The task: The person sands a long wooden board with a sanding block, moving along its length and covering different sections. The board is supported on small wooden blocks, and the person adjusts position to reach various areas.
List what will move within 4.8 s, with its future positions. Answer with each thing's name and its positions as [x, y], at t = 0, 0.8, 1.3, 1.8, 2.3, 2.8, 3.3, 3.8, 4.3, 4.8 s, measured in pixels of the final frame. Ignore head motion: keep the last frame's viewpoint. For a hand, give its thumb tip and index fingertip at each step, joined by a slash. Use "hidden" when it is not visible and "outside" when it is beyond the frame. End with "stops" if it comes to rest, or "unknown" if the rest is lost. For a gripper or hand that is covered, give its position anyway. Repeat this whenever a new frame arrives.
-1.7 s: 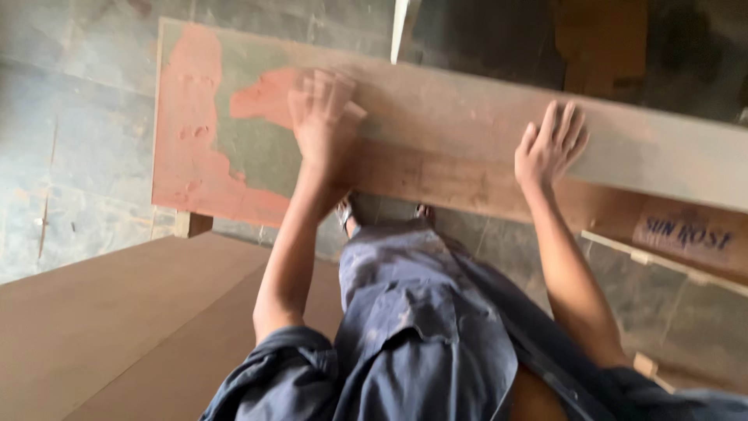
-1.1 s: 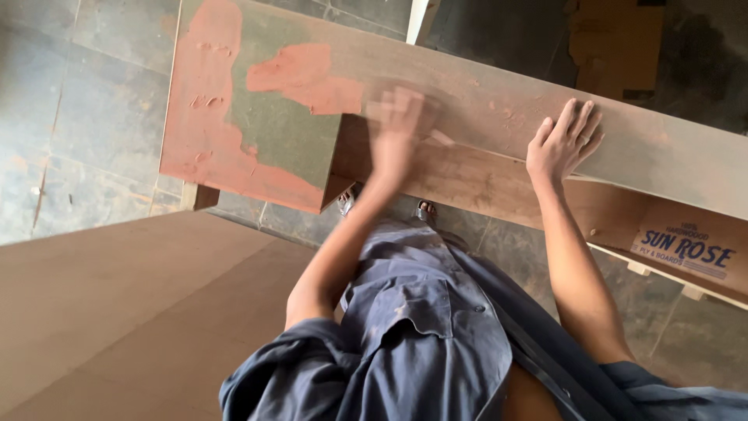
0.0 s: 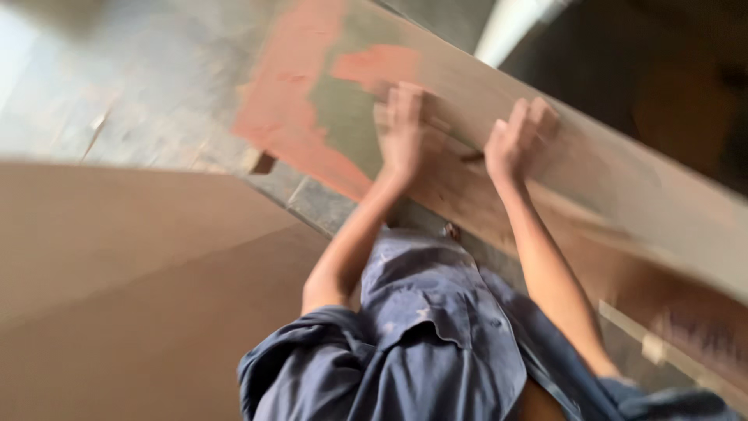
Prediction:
small folded sandpaper pad: [403, 103] [407, 109] [392, 106] [387, 99] [424, 126] [398, 103] [379, 99] [420, 122] [414, 122] [402, 82]
left hand: [429, 127]/[419, 93] [440, 143]/[419, 99] [435, 134]/[428, 96] [432, 129]/[407, 98] [428, 125]/[429, 97] [442, 136]/[441, 108] [434, 125]/[419, 96] [452, 135]/[429, 103] [441, 149]/[420, 111] [433, 138]/[402, 95]

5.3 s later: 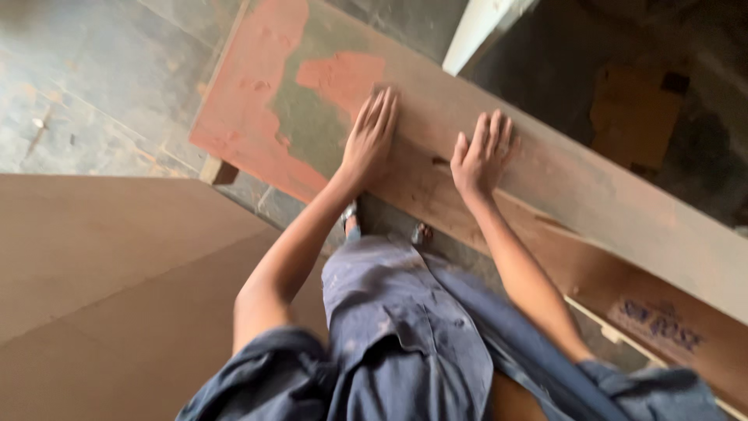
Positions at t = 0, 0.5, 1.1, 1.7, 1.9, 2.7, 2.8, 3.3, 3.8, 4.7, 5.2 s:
small folded sandpaper pad: [381, 102] [374, 126] [364, 131] [339, 128] [338, 128] [356, 127] [349, 123] [410, 147] [390, 123] [362, 102] hidden
left hand: [387, 145]/[388, 98] [397, 143]/[393, 107] [373, 153]/[369, 118] [348, 150]/[335, 119] [351, 150]/[336, 119] [364, 150]/[351, 115] [373, 152]/[356, 119] [410, 159]/[413, 127] [407, 150]/[408, 121] [396, 113]/[375, 86] [418, 98]/[396, 64]
right hand: [463, 134]/[487, 113] [461, 137]/[487, 117] [447, 138]/[462, 123] [377, 130]/[377, 121] [387, 113]/[386, 109] [384, 118]/[379, 114] [397, 127]/[392, 121] [517, 151]/[533, 135] [527, 153]/[531, 141] [551, 177]/[559, 167] [545, 174]/[555, 168]

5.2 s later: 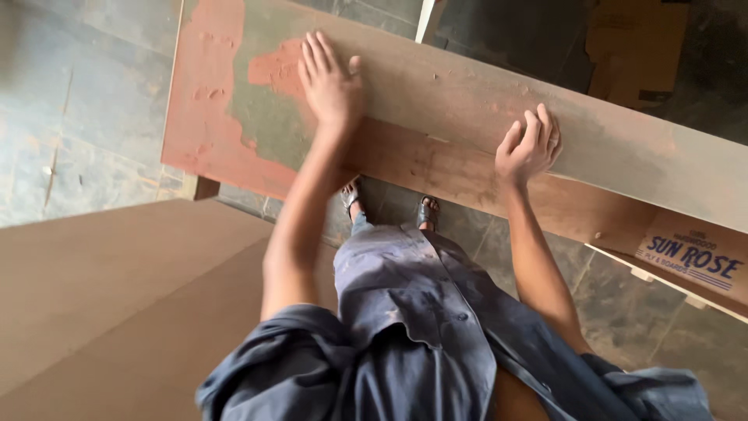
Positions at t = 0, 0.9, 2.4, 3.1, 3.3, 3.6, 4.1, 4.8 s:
small folded sandpaper pad: hidden hidden hidden [534, 121] [519, 124] [513, 115] [557, 73] [607, 107]
left hand: [369, 70]/[336, 40] [384, 51]/[381, 24] [483, 116]/[482, 84] [519, 159]/[527, 109] [475, 146]/[476, 102] [419, 104]/[411, 67] [398, 94]/[393, 62] [423, 109]/[417, 73]
right hand: [517, 123]/[526, 114] [516, 117]/[528, 106] [568, 131]/[590, 122] [559, 131]/[586, 110] [496, 135]/[515, 112] [494, 131]/[516, 106] [515, 106]/[525, 97] [544, 105]/[592, 85]

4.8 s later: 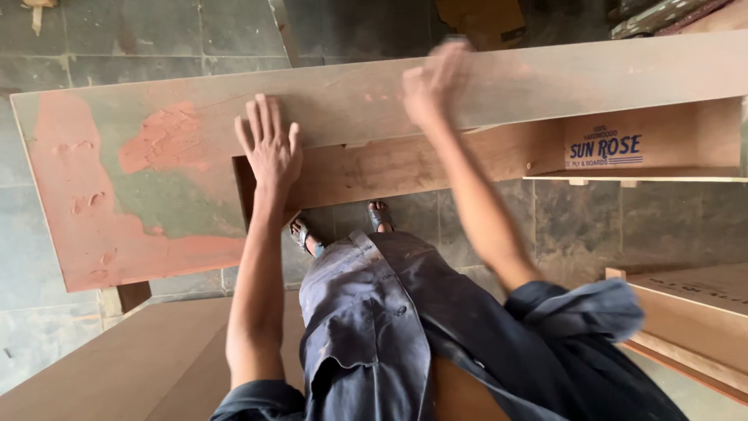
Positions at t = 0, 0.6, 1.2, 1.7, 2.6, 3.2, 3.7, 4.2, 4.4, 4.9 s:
small folded sandpaper pad: [450, 56] [439, 83] [259, 99] [215, 128] [196, 116] [184, 150] [141, 75] [130, 86] [137, 121] [137, 118]
left hand: [301, 126]/[278, 97] [346, 138]/[330, 106] [248, 201]/[222, 189] [165, 208]/[137, 189] [137, 205]/[109, 185] [126, 196]/[111, 165] [102, 178]/[95, 151] [106, 177]/[99, 150] [104, 180]/[98, 153] [93, 181]/[88, 156]
right hand: [401, 77]/[429, 44] [406, 104]/[433, 74] [249, 148]/[250, 101] [191, 158]/[204, 117] [174, 144]/[184, 104] [161, 183]/[180, 147] [130, 119]/[145, 75] [120, 136]/[131, 89] [120, 164]/[125, 117] [126, 170]/[129, 125]

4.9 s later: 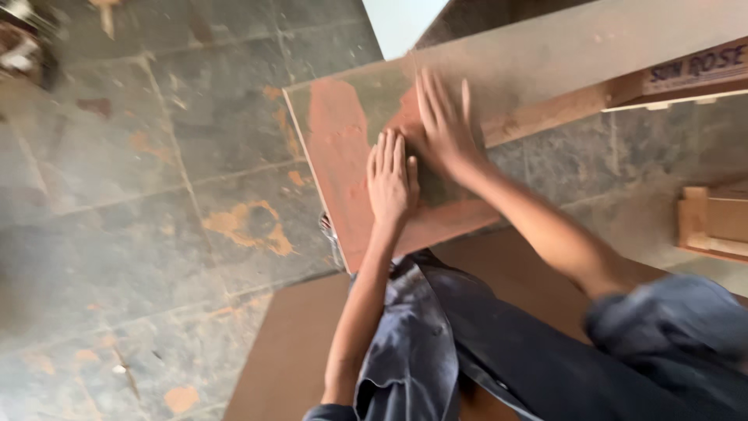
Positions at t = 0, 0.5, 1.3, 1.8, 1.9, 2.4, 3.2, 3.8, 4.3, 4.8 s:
small folded sandpaper pad: [432, 91] [427, 61] [425, 69] [432, 63] [405, 101] [406, 123] [406, 157] [392, 58] [389, 71] [397, 75]
left hand: [412, 159]/[398, 136] [405, 155]/[385, 130] [401, 165]/[378, 140] [386, 185]/[365, 163] [384, 190]/[362, 167] [379, 215]/[353, 193] [422, 152]/[394, 121] [425, 89]/[394, 59] [429, 111]/[397, 87] [436, 100]/[401, 77]
right hand: [414, 146]/[424, 99] [408, 106]/[421, 58] [392, 130]/[395, 83] [396, 127]/[395, 84] [392, 160]/[385, 121] [357, 216]/[343, 181] [467, 122]/[470, 102] [473, 128]/[473, 106] [464, 130]/[462, 112] [470, 132]/[467, 114]

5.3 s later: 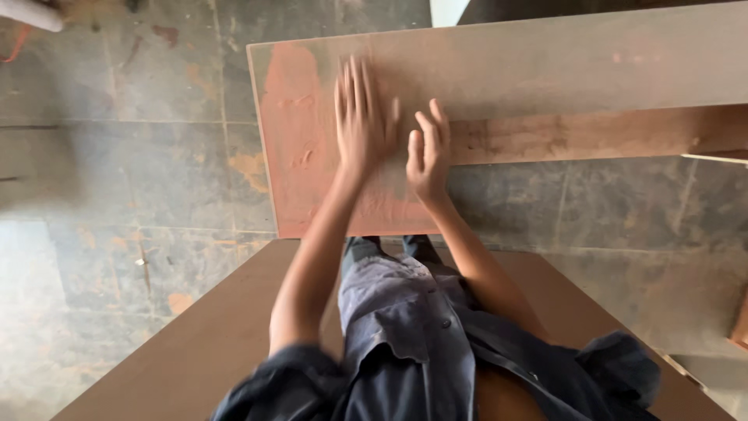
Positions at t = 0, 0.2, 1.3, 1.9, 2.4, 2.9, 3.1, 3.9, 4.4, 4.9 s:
small folded sandpaper pad: [356, 77] [375, 144] [363, 64] [320, 104] [357, 106] [350, 115] [355, 103] [339, 76] [373, 104] [382, 150]
left hand: [395, 104]/[362, 68] [398, 132]/[370, 96] [398, 106]/[364, 72] [369, 122]/[343, 87] [381, 136]/[355, 94] [375, 147]/[368, 102] [378, 139]/[367, 97] [374, 114]/[350, 77] [381, 133]/[378, 94] [392, 161]/[384, 121]
right hand: [415, 134]/[419, 116] [414, 132]/[418, 115] [425, 131]/[438, 106] [431, 133]/[446, 109] [431, 138]/[447, 112] [430, 136]/[446, 110] [429, 137]/[449, 112] [422, 135]/[433, 112] [423, 133]/[434, 111] [433, 133]/[441, 110]

